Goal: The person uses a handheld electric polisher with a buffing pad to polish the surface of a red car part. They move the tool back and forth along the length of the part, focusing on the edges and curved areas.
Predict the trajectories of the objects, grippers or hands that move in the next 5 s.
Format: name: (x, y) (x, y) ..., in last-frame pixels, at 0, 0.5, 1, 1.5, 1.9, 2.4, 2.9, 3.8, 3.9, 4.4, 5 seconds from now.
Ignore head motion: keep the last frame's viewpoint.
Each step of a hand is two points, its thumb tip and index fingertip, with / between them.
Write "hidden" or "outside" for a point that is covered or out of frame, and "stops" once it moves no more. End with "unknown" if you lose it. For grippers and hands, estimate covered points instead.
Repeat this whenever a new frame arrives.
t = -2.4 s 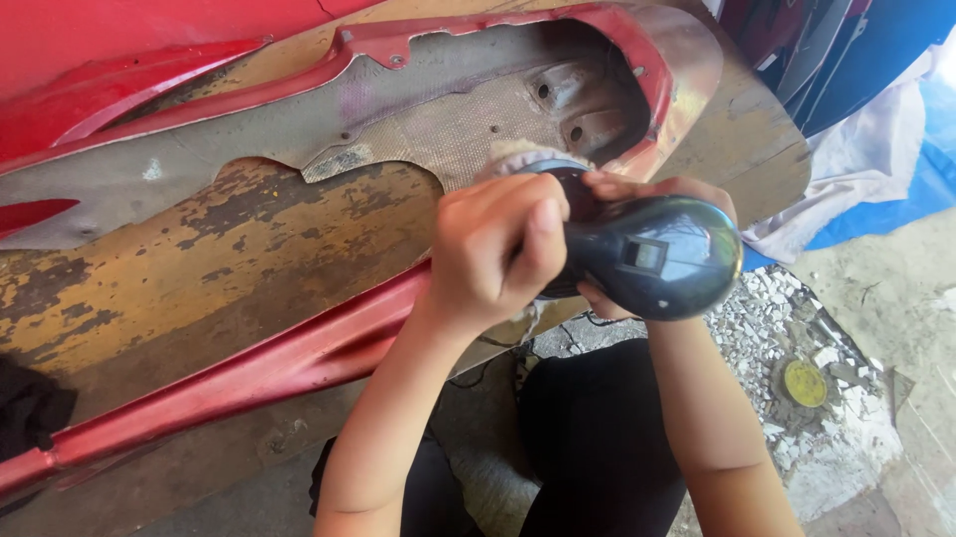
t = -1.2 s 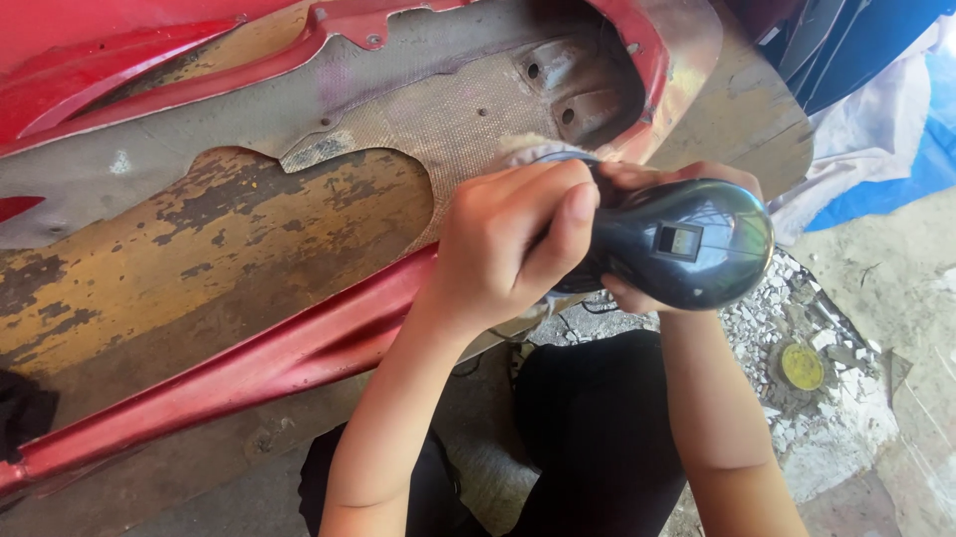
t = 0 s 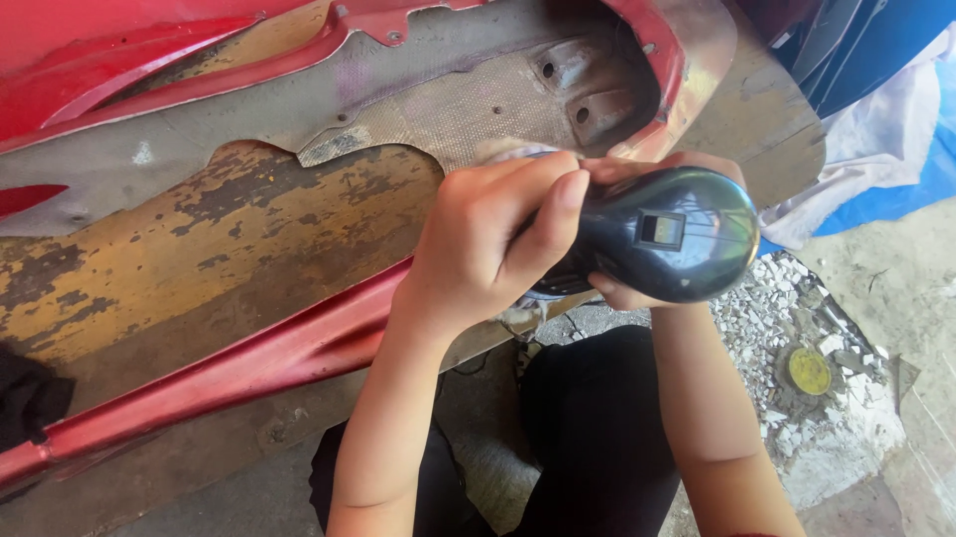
black electric polisher with buffing pad: (627, 233) (582, 226) (492, 269) (459, 261) (481, 289) (479, 296) (494, 272) (562, 238) (534, 220) (576, 209) (614, 205)
left hand: (582, 180)/(554, 213) (514, 164)/(490, 209) (385, 193)/(393, 260) (323, 195)/(351, 259) (353, 209)/(368, 265) (351, 224)/(368, 284) (362, 204)/(374, 265) (437, 164)/(466, 220) (385, 151)/(438, 213) (468, 141)/(486, 194) (525, 127)/(524, 168)
right hand: (593, 276)/(669, 174) (553, 268)/(630, 148) (543, 229)/(551, 202) (471, 240)/(497, 202) (517, 252)/(525, 222) (528, 262)/(523, 231) (564, 242)/(535, 197) (527, 283)/(625, 164) (512, 267)/(591, 153) (556, 253)/(619, 144) (583, 252)/(662, 147)

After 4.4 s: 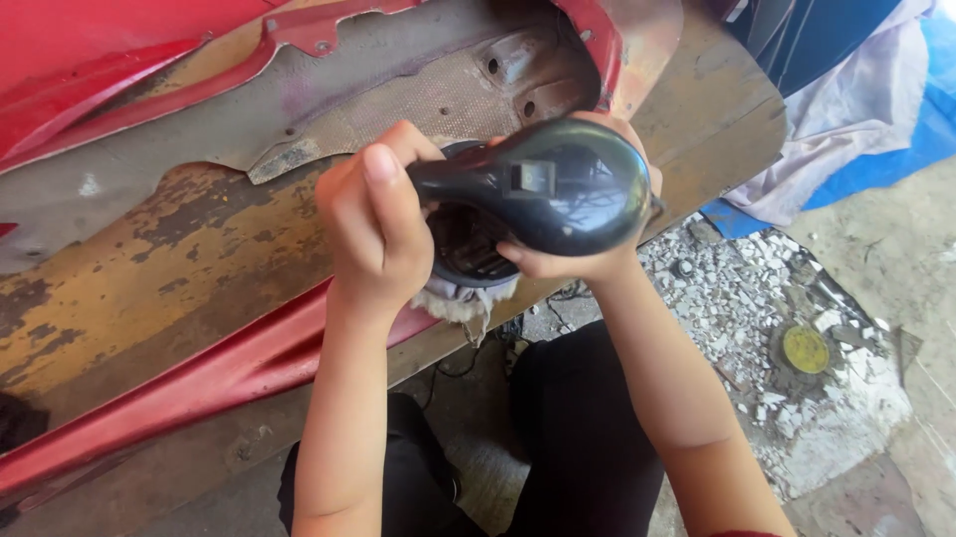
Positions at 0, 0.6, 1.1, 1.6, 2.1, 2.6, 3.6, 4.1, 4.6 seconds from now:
black electric polisher with buffing pad: (520, 200) (558, 192) (591, 191) (603, 179) (560, 141) (522, 129) (539, 168) (563, 161) (576, 124)
left hand: (385, 142)/(429, 193) (447, 123)/(466, 162) (494, 118)/(510, 145) (521, 89)/(522, 141) (463, 35)/(475, 103) (410, 25)/(440, 89) (434, 63)/(464, 127) (477, 58)/(489, 124) (486, 26)/(493, 88)
right hand: (511, 245)/(563, 129) (535, 242)/(604, 128) (556, 239)/(633, 130) (574, 222)/(645, 127) (548, 171)/(610, 89) (510, 162)/(567, 88) (522, 217)/(588, 118) (543, 197)/(604, 115) (555, 156)/(612, 84)

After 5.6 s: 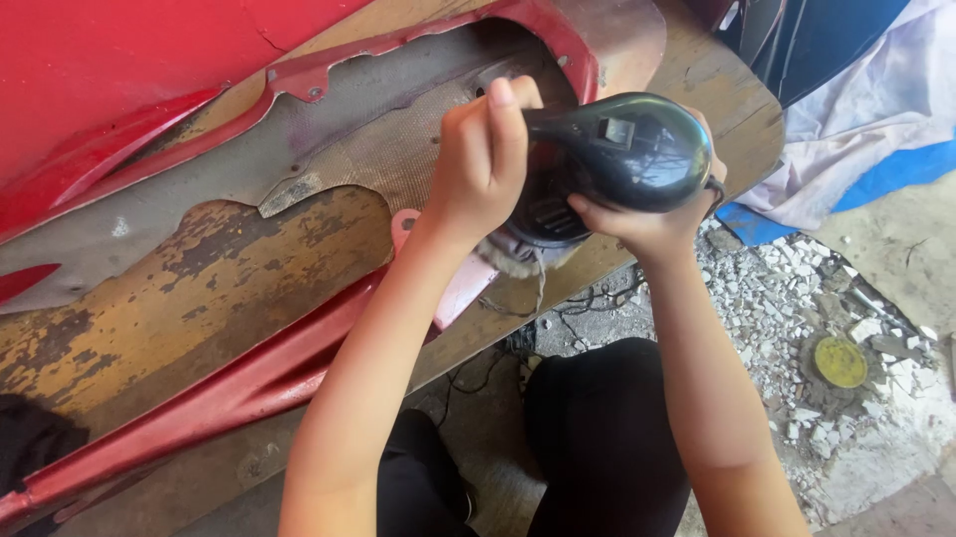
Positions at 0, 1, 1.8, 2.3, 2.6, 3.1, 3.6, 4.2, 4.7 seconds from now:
black electric polisher with buffing pad: (597, 164) (611, 147) (630, 155) (642, 145) (666, 157) (656, 173) (614, 223) (567, 305) (587, 292)
left hand: (506, 83)/(523, 133) (522, 50)/(535, 101) (553, 60)/(555, 112) (572, 52)/(580, 93) (601, 70)/(607, 93) (592, 89)/(598, 125) (525, 145)/(540, 182) (453, 256)/(467, 273) (473, 245)/(497, 247)
right hand: (577, 197)/(632, 127) (586, 166)/(656, 99) (605, 183)/(674, 121) (620, 168)/(682, 113) (637, 183)/(717, 118) (634, 198)/(702, 132) (596, 251)/(661, 176) (544, 334)/(565, 237) (571, 314)/(606, 224)

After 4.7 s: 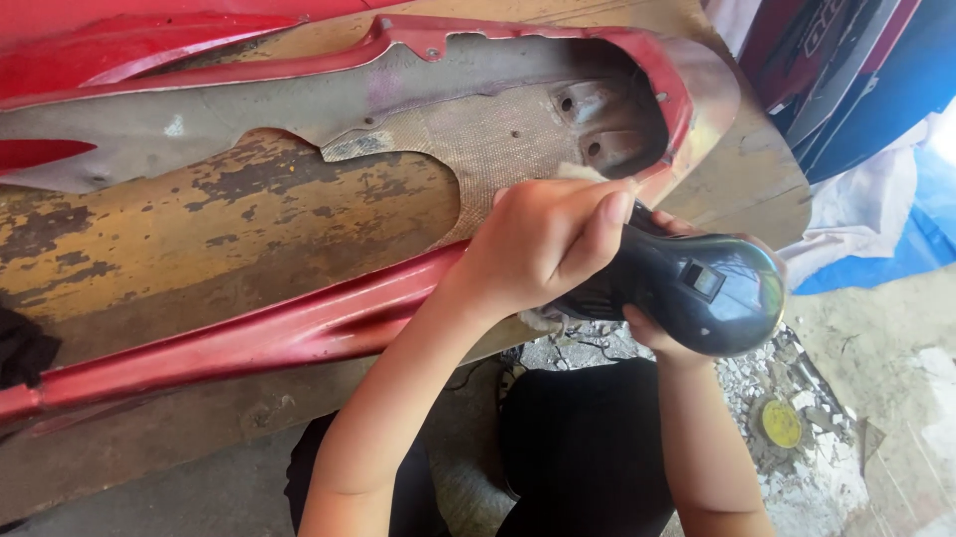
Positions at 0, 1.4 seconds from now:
black electric polisher with buffing pad: (672, 280) (672, 258)
left hand: (622, 201)/(622, 214) (614, 179)/(619, 196)
right hand: (623, 307)/(675, 232) (629, 284)/(686, 202)

